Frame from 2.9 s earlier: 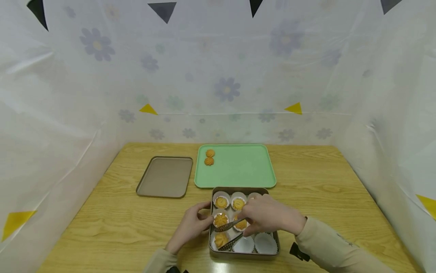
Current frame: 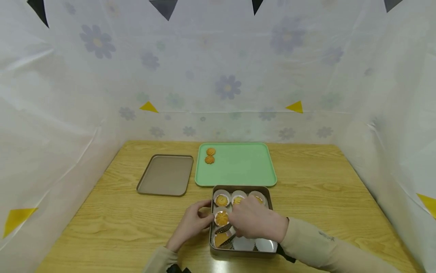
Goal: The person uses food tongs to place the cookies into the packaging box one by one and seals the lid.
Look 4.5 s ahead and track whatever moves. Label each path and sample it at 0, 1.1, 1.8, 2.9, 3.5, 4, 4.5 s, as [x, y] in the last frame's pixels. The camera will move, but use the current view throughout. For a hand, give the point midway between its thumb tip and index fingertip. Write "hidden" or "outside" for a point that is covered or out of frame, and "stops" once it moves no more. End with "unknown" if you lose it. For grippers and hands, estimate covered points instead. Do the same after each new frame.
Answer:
metal food tongs: [228, 233] [233, 230] [233, 226] [236, 230] [235, 228] [237, 231] [254, 209]
right hand: [244, 229] [248, 226] [247, 227] [253, 231] [252, 229] [252, 231] [255, 209]

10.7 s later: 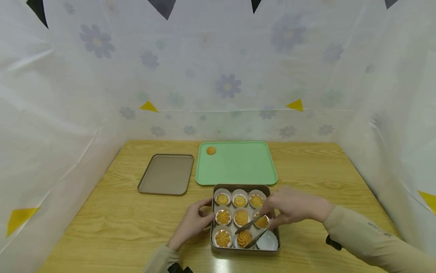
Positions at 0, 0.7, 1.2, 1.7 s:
metal food tongs: [255, 230] [255, 231] [255, 229] [246, 168]
right hand: [266, 226] [266, 226] [265, 223] [252, 173]

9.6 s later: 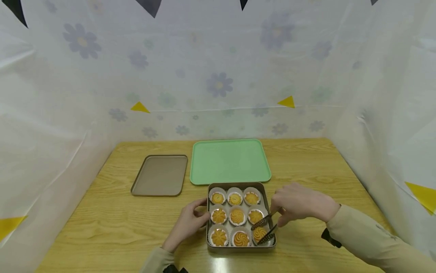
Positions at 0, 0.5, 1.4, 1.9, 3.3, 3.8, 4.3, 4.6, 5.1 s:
metal food tongs: [268, 227] [267, 225] [267, 210] [285, 162] [291, 169] [290, 169] stops
right hand: [282, 227] [278, 225] [278, 212] [288, 168] [294, 179] [295, 181] [292, 178] [293, 177] [289, 174]

